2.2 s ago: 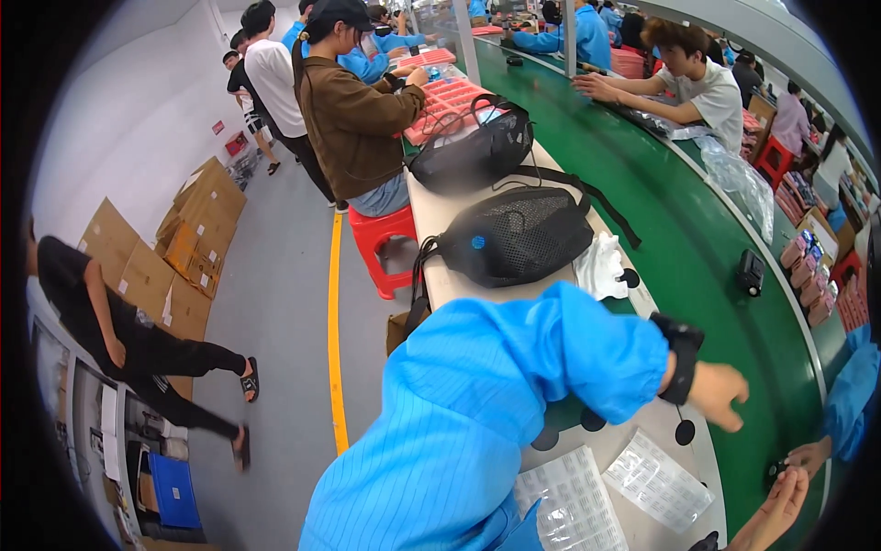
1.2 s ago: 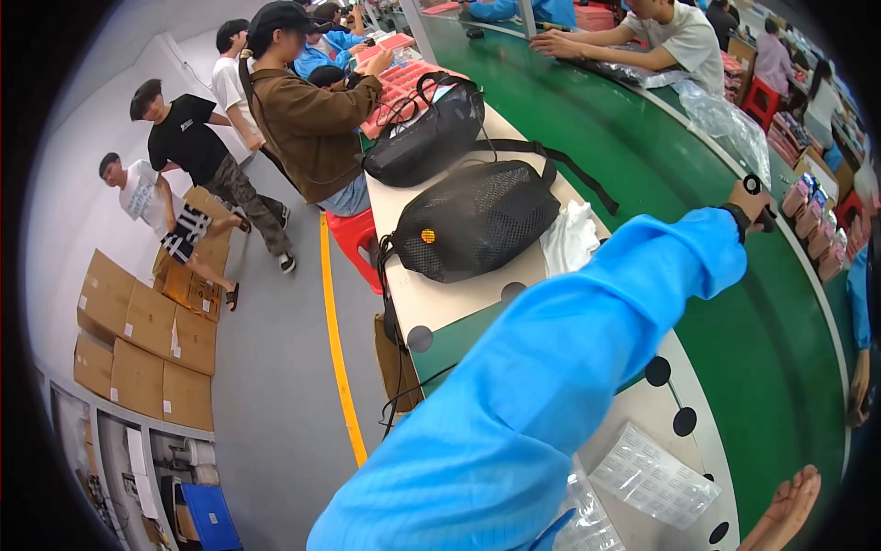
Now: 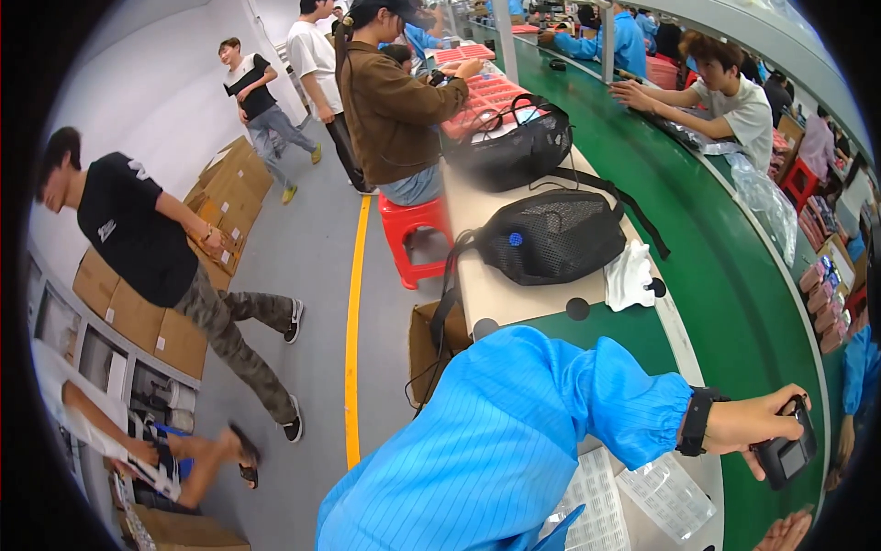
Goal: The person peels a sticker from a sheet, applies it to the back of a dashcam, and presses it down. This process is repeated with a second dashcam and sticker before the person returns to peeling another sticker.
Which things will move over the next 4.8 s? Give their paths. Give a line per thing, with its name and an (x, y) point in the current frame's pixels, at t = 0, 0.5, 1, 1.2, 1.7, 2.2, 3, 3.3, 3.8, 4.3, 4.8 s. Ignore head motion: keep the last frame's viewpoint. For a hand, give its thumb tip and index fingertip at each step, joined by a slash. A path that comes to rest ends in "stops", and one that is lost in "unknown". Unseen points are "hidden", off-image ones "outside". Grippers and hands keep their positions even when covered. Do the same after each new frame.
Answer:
black dashcam: (785, 444) (783, 445) (785, 460) (762, 452) (742, 476) (738, 475) (744, 507) (752, 483) (785, 449) stops
left hand: (798, 429)/(806, 409) (797, 431)/(804, 412) (803, 430)/(808, 414) (785, 434)/(794, 404) (765, 474)/(787, 433) (732, 502)/(784, 444) (746, 514)/(784, 467) (771, 478)/(782, 451) (751, 474)/(764, 433) (745, 436)/(753, 420) (651, 484)/(679, 463)

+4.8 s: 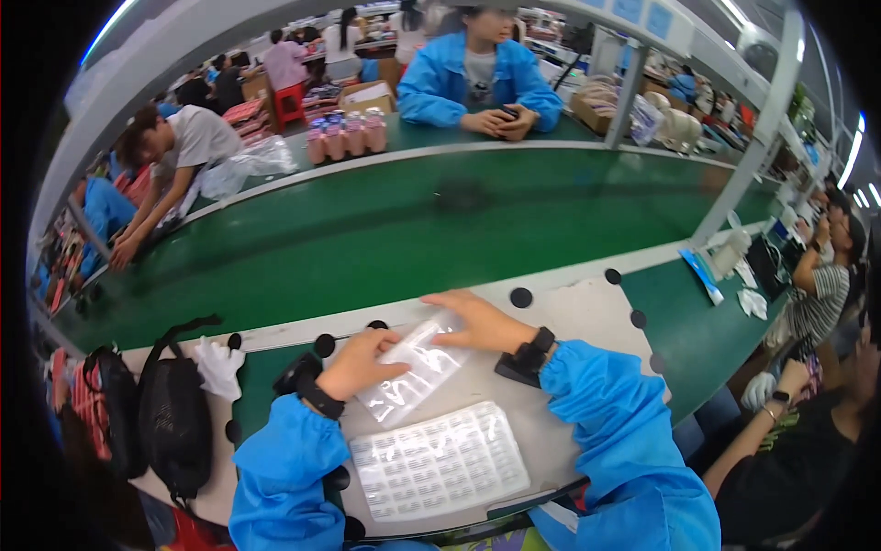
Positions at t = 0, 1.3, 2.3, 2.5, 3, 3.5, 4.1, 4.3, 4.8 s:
left hand: (409, 371)/(398, 337) (396, 351)/(393, 348) (387, 352)/(385, 344) (409, 352)/(404, 339) (409, 352)/(402, 345) (411, 346)/(405, 340) (417, 346)/(409, 338) (420, 345)/(413, 337) (411, 348)/(405, 341)
right hand: (436, 342)/(427, 299) (435, 337)/(425, 322) (427, 335)/(415, 319) (443, 335)/(433, 320) (445, 337)/(445, 331) (447, 329)/(446, 321) (453, 326)/(451, 319) (456, 322)/(455, 315) (445, 328)/(443, 319)

